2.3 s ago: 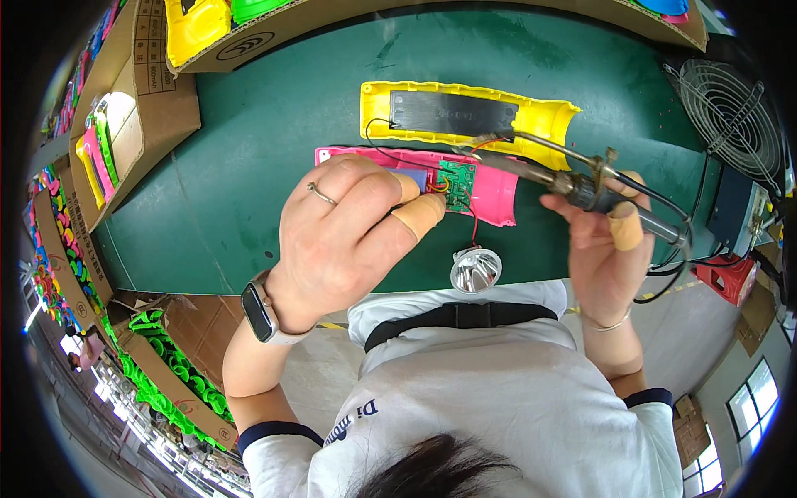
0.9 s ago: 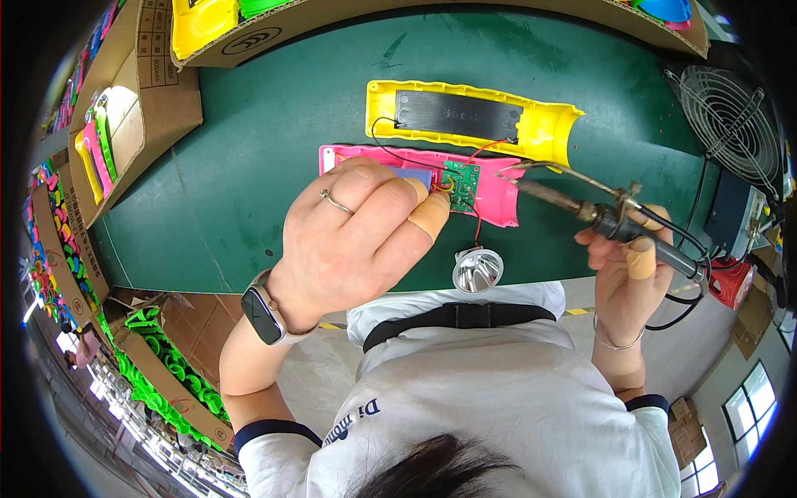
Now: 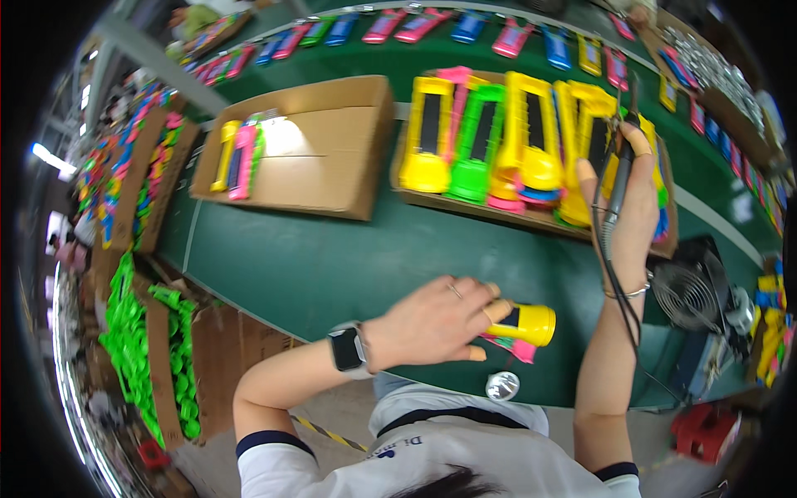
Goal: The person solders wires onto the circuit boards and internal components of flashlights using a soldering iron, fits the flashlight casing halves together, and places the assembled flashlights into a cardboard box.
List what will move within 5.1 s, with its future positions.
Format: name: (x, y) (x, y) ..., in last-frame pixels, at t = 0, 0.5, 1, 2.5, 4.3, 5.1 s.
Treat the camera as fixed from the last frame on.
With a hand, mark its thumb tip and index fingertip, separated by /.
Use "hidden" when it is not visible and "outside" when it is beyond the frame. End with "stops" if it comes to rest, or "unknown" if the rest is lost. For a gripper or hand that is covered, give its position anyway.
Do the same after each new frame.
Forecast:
soldering iron with solder feed tube: (623, 156) (596, 153) (610, 153) (606, 293) (596, 336) (575, 363)
pink flashlight half with circuit board: (498, 340) (266, 143) (271, 167) stops
yellow casing half with black panel: (508, 320) (250, 141) (263, 162) stops
yellow casing half with black panel: hidden hidden hidden (485, 270) (504, 313) (507, 313)
yellow casing half with black panel: hidden hidden hidden (610, 220) (599, 295) (599, 295)
left hand: (476, 346)/(506, 305) (262, 170)/(237, 153) (307, 83)/(288, 87) (452, 323)/(486, 298) (498, 326)/(501, 323) (495, 325)/(499, 323)
right hand: (589, 165)/(625, 133) (606, 182)/(603, 135) (608, 194)/(609, 148) (563, 346)/(590, 319) (603, 360)/(613, 335) (574, 377)/(587, 351)

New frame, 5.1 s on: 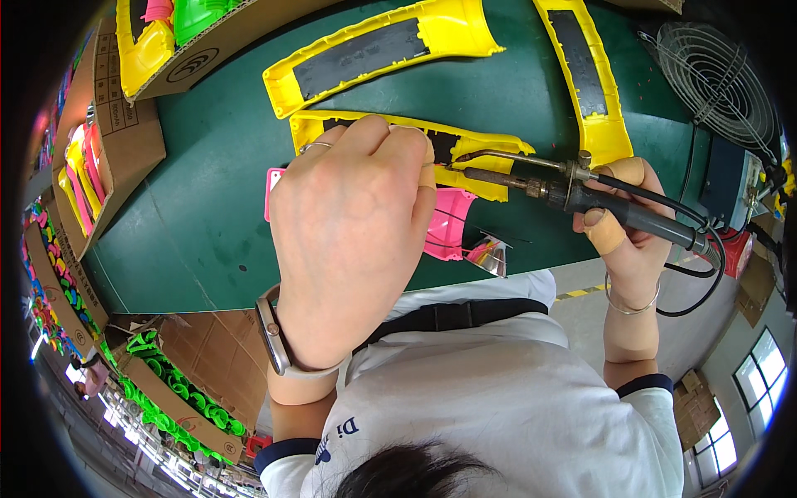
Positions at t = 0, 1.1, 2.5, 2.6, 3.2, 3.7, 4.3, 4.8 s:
soldering iron with solder feed tube: (573, 197) (622, 186) (536, 162) (530, 160) (509, 155) (494, 153) (576, 151) (610, 166)
left hand: (404, 170)/(406, 166) (406, 171)/(405, 165) (312, 163)/(310, 152) (319, 159)/(314, 147) (335, 156)/(330, 156) (339, 157)/(334, 157) (339, 162)/(335, 158) (331, 172)/(330, 161)
right hand: (577, 223)/(589, 173) (658, 215)/(646, 175) (579, 190)/(577, 138) (563, 182)/(564, 136) (532, 162)/(526, 133) (512, 162)/(508, 132) (620, 166)/(598, 136) (651, 184)/(629, 145)

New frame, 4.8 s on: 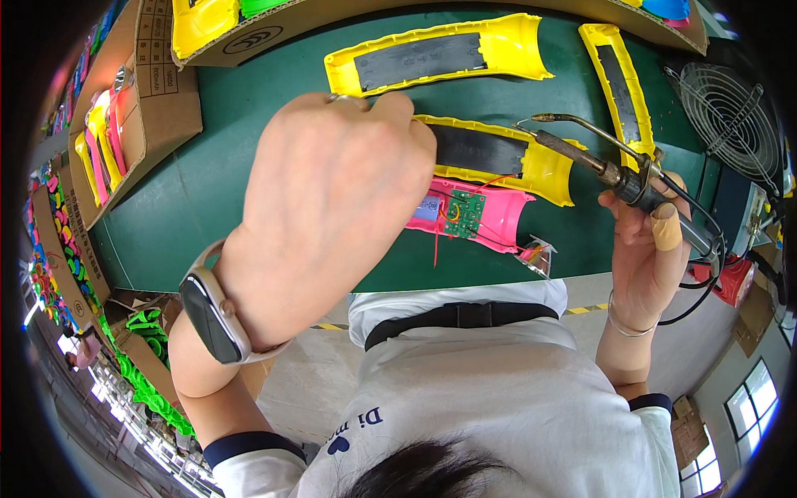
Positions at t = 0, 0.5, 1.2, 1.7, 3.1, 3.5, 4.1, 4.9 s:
soldering iron with solder feed tube: (633, 188) (625, 240) (560, 266) (553, 262) (558, 262) (553, 258) (602, 251) (608, 246)
left hand: (382, 165)/(383, 154) (415, 260)/(441, 251) (423, 237)/(435, 227) (422, 234)/(431, 226) (426, 238)/(431, 229) (426, 241)/(433, 229) (425, 238)/(434, 229) (373, 236)/(389, 216)
right hand: (667, 207)/(650, 171) (657, 264)/(640, 224) (580, 289)/(585, 252) (567, 285)/(575, 255) (575, 287)/(587, 254) (571, 282)/(583, 250) (620, 274)/(621, 240) (634, 268)/(630, 233)

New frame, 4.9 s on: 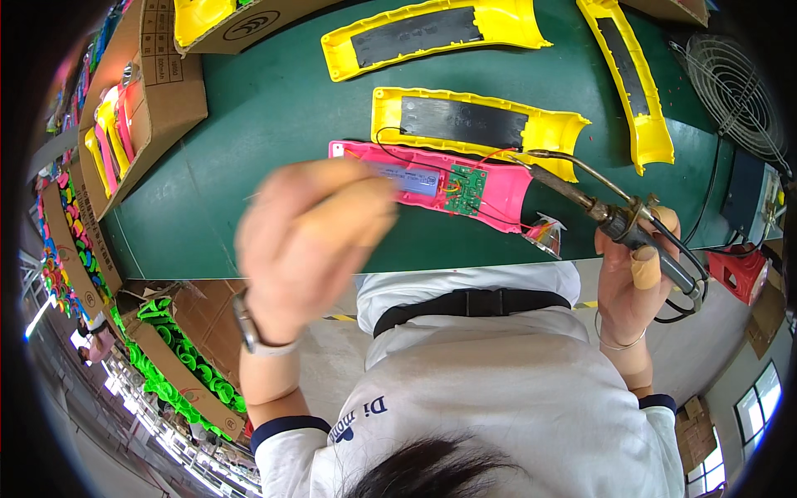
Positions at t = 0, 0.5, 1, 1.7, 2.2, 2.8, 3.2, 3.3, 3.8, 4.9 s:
soldering iron with solder feed tube: (619, 224) (576, 157) (606, 211) (574, 226) (574, 225) (642, 199) (662, 169) (667, 166) (669, 164) (742, 171)
pink flashlight half with circuit board: (433, 183) (431, 184) (435, 195) (435, 194) (435, 195) (434, 209) (434, 209) (434, 209) (432, 208) hidden
yellow casing half with black panel: (474, 124) (474, 124) (474, 124) (474, 124) (474, 124) (474, 124) (464, 149) (471, 157) (411, 181) hidden
left hand: (371, 212)/(384, 188) (414, 231)/(428, 225) (415, 232)/(437, 214) (414, 224)/(433, 212) (419, 223)/(432, 216) (418, 218)/(435, 200) (418, 140)/(444, 113) (413, 150)/(438, 127) (386, 230)/(381, 162) unknown
right hand: (647, 245)/(642, 211) (614, 174)/(596, 146) (637, 214)/(623, 183) (597, 242)/(595, 209) (597, 234)/(593, 207) (675, 217)/(653, 184) (690, 197)/(673, 165) (694, 195)/(679, 162) (698, 196)/(683, 162) (751, 201)/(744, 182)

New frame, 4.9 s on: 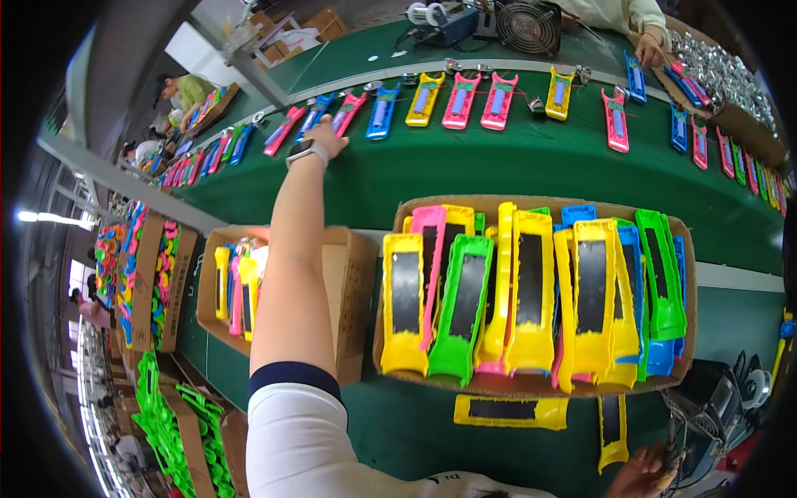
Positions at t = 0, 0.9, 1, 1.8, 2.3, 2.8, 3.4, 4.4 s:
soldering iron with solder feed tube: (673, 454) (643, 450) (639, 460) (576, 441) (573, 441) (577, 472) (565, 469) (609, 468)
yellow casing half with black panel: (511, 411) (511, 411) (511, 411) (511, 411) (511, 411) (497, 445) stops
pink flashlight half with circuit board: (345, 116) (474, 443) (464, 460) stops
left hand: (345, 143)/(324, 120) (421, 453)/(444, 432) (429, 448)/(453, 428) (500, 459)/(500, 456) (492, 449)/(494, 448) (489, 445)/(491, 443) stops
right hand: (673, 470)/(670, 462) (650, 472)/(650, 450) (646, 479)/(648, 459) (585, 463)/(595, 439) (586, 460)/(590, 438) (584, 481)/(596, 460) (563, 480)/(578, 463) (628, 480)/(624, 460)

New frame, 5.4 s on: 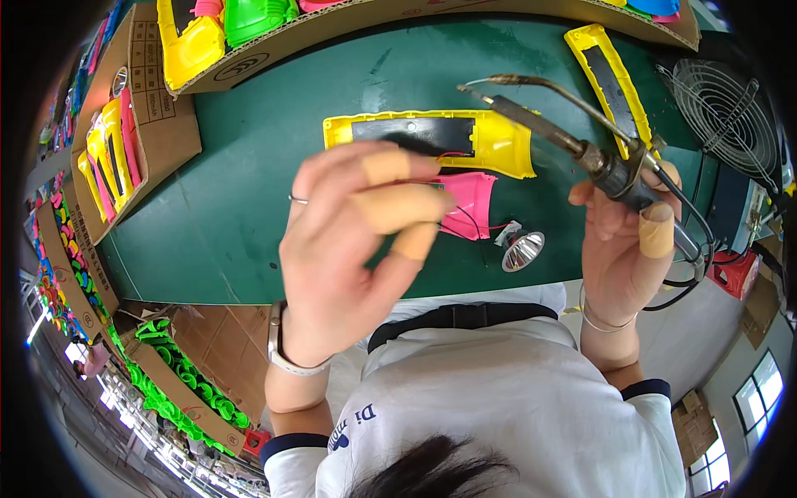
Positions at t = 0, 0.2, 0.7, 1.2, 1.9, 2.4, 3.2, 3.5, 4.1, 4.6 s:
soldering iron with solder feed tube: (616, 177) (643, 171) (546, 148) (521, 152) (487, 165) (482, 161) (611, 170) (621, 181) (529, 174) (493, 171)
yellow casing half with black panel: (427, 137) (427, 137) (427, 137) (421, 142) (417, 143) stops
left hand: (415, 219)/(422, 206) (437, 206)/(453, 198) (333, 163)/(331, 154) (335, 157)/(339, 150) (342, 152)/(341, 152) (352, 153)/(340, 158) (346, 155)/(335, 161) (344, 156)/(334, 160) (333, 157)/(334, 154) (346, 161)/(341, 159)
right hand: (661, 209)/(636, 165) (684, 209)/(659, 161) (585, 166)/(579, 134) (547, 158)/(544, 132) (504, 180)/(501, 152) (505, 174)/(503, 146) (648, 187)/(627, 153) (660, 202)/(639, 164) (560, 193)/(562, 155) (511, 188)/(510, 155)

